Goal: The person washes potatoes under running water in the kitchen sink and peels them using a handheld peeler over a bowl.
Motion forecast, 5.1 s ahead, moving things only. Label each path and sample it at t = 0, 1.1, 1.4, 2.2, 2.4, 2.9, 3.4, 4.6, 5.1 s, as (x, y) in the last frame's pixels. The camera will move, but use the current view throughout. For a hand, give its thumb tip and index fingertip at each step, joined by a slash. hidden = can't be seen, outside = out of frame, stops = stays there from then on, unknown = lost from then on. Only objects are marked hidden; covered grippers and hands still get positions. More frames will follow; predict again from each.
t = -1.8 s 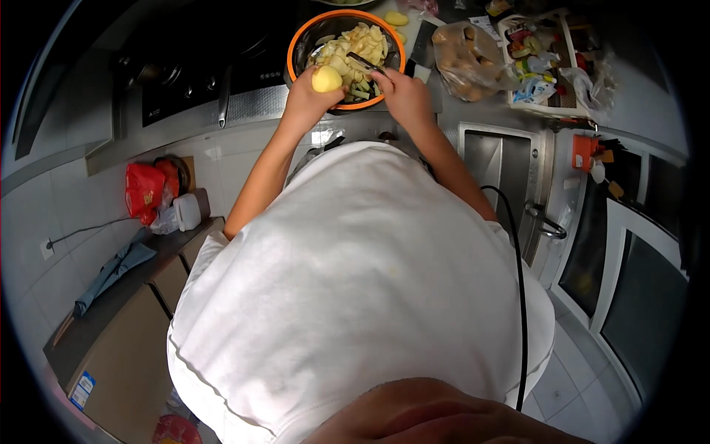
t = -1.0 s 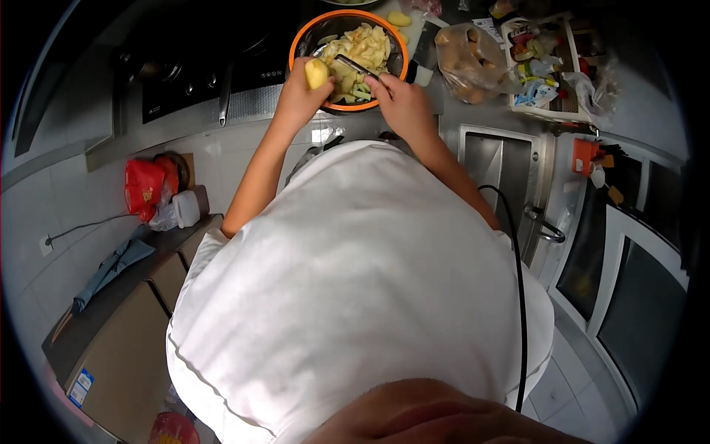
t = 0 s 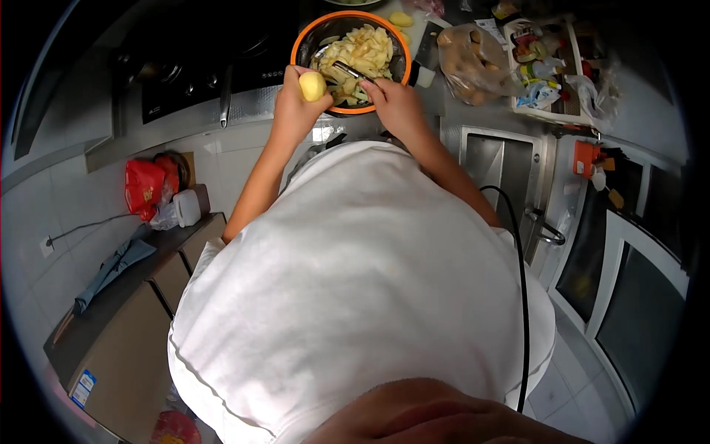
metal vegetable peeler: (355, 73) (439, 41) (432, 26) (425, 31) (417, 35) (425, 62) (456, 54) (439, 30) (508, 69)
small peeled potato: (313, 85) (384, 22) (398, 29) (417, 40) stops
left hand: (330, 91)/(309, 75) (412, 25)/(402, 24) (417, 18)/(413, 6) (414, 29)/(404, 16) (428, 24)/(418, 17) (439, 48)/(442, 45) (435, 73)/(435, 57) (336, 50)/(336, 47) (411, 36)/(413, 31)
right hand: (362, 84)/(375, 97) (431, 43)/(432, 44) (430, 32)/(433, 31) (428, 40)/(433, 42) (425, 50)/(427, 54) (428, 73)/(431, 66) (443, 62)/(441, 62) (425, 27)/(422, 28) (499, 61)/(501, 64)

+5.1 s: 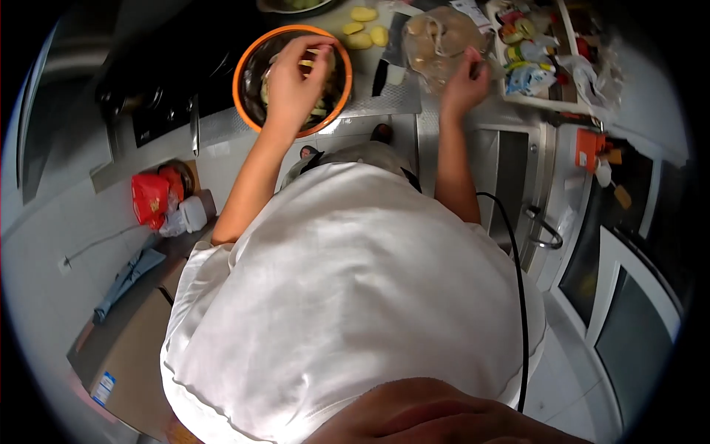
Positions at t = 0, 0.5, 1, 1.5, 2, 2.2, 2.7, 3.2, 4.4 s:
metal vegetable peeler: (477, 58) (523, 90) (523, 93) (511, 76) (501, 93) (495, 96) (490, 98) (489, 97) (511, 102)
clear plastic bag of potatoes: (444, 49) (469, 62) (478, 63) (459, 53) (468, 57) (464, 58) (461, 55) (462, 55) (466, 61)
left hand: (329, 50)/(332, 43) (460, 46)/(467, 31) (478, 67)/(485, 66) (453, 28)/(449, 14) (477, 38)/(465, 40) (469, 49)/(462, 37) (447, 68)/(455, 57) (444, 68)/(461, 62) (484, 50)/(491, 54)
right hand: (464, 50)/(470, 52) (502, 79)/(528, 89) (509, 98)/(511, 94) (499, 92)/(502, 77) (485, 107)/(488, 95) (480, 109)/(482, 98) (473, 109)/(476, 101) (474, 109)/(477, 103) (493, 109)/(496, 103)

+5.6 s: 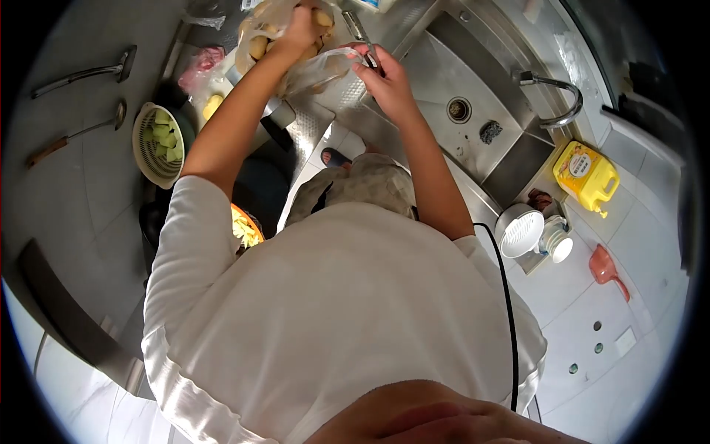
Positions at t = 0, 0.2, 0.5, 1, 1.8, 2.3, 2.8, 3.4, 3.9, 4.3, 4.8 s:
metal vegetable peeler: (361, 36) (376, 50) (462, 97) (535, 91) (508, 123) (509, 126) (511, 128) (517, 122) (522, 106) (527, 90) (532, 85)
oblong potato: (319, 19) (315, 24) (374, 32) (489, 142) (498, 114) (500, 118) (503, 109) (495, 114) (487, 119) (470, 118) (474, 119)
left hand: (321, 21)/(316, 10) (325, 23)/(317, 14) (389, 4)/(394, 2) (493, 132)/(493, 140) (512, 119)/(507, 109) (512, 112)/(509, 113) (513, 110)/(510, 102) (512, 105)/(502, 105) (498, 108)/(495, 110) (481, 107)/(476, 110) (490, 118)/(477, 111)
right hand: (353, 65)/(351, 53) (365, 77)/(365, 58) (453, 113)/(452, 101) (523, 90)/(523, 81) (500, 133)/(499, 125) (501, 132)/(500, 124) (502, 134)/(502, 125) (508, 127)/(507, 119) (505, 75)/(502, 71) (522, 92)/(525, 86) (527, 86)/(532, 78)

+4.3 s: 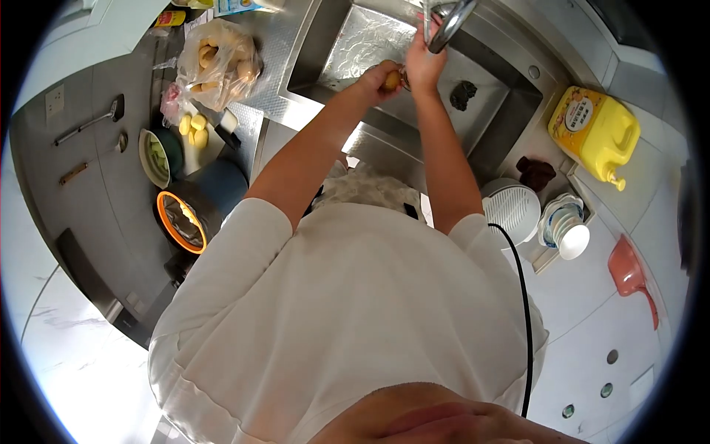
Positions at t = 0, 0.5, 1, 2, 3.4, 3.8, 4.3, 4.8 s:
metal vegetable peeler: (427, 20) (436, 11) (436, 86) (334, 88) (177, 249) (174, 250) (171, 230) (172, 226)
oblong potato: (392, 80) (388, 79) (402, 73) (208, 181) (185, 249) stops
left hand: (401, 63)/(401, 69) (405, 72)/(394, 70) (404, 91)/(402, 68) (210, 180)/(210, 164) (191, 248)/(187, 242) (188, 249)/(182, 243) (191, 251)/(184, 246) (194, 253)/(185, 249)
right hand: (421, 24)/(422, 15) (429, 15)/(434, 3) (431, 103)/(433, 94) (336, 101)/(345, 94) (176, 246)/(178, 237) (177, 250)/(178, 241) (174, 232)/(177, 222) (174, 230)/(177, 219)

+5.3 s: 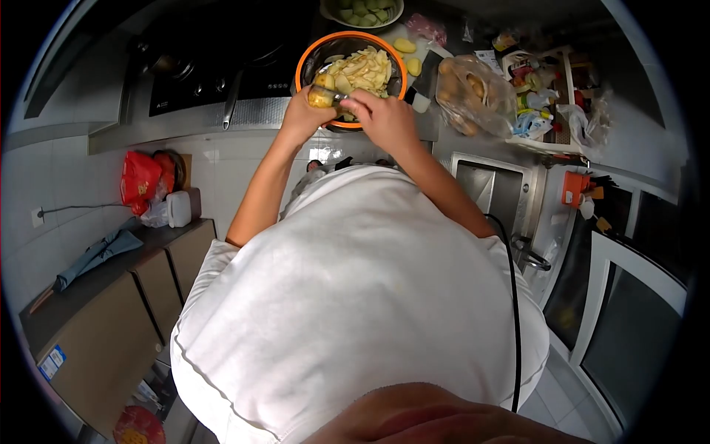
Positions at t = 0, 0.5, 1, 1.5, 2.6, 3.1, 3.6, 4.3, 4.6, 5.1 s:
metal vegetable peeler: (331, 94) (335, 97) (360, 84) (374, 78) (378, 82) (357, 78) (386, 73) (379, 78) (337, 93) (348, 87)
left hand: (337, 111)/(329, 93) (339, 108)/(328, 83) (337, 107)/(322, 82) (337, 107)/(325, 83) (341, 113)/(332, 90) (338, 102)/(325, 86) (339, 104)/(330, 88) (338, 108)/(333, 89) (347, 107)/(343, 89) (341, 101)/(329, 83)
right hand: (349, 102)/(359, 100) (351, 106)/(360, 104) (369, 96)/(378, 100) (379, 90)/(392, 98) (379, 89)/(393, 99) (364, 93)/(374, 97) (391, 86)/(402, 96) (385, 90)/(398, 100) (354, 103)/(366, 108) (362, 99)/(375, 106)

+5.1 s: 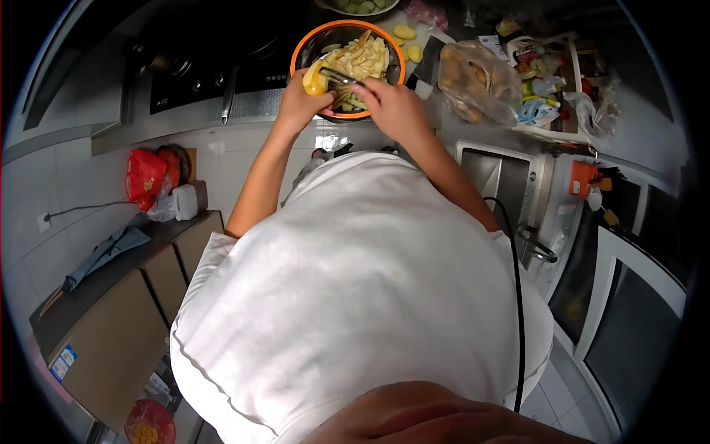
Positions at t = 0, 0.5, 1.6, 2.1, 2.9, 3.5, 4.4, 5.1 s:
metal vegetable peeler: (343, 78) (363, 70) (349, 75) (366, 65) (349, 61) (369, 70) (335, 85) (332, 89)
left hand: (336, 92)/(324, 74) (327, 100)/(318, 77) (333, 106)/(334, 89) (330, 94)/(321, 74) (329, 74)/(330, 58) (341, 99)/(330, 80) (338, 96)/(321, 79) (335, 98)/(325, 78)
right hand: (357, 90)/(371, 96) (371, 82)/(387, 92) (362, 88)/(369, 98) (368, 83)/(366, 92) (353, 81)/(347, 84) (377, 81)/(388, 87) (352, 96)/(359, 99) (349, 99)/(359, 101)

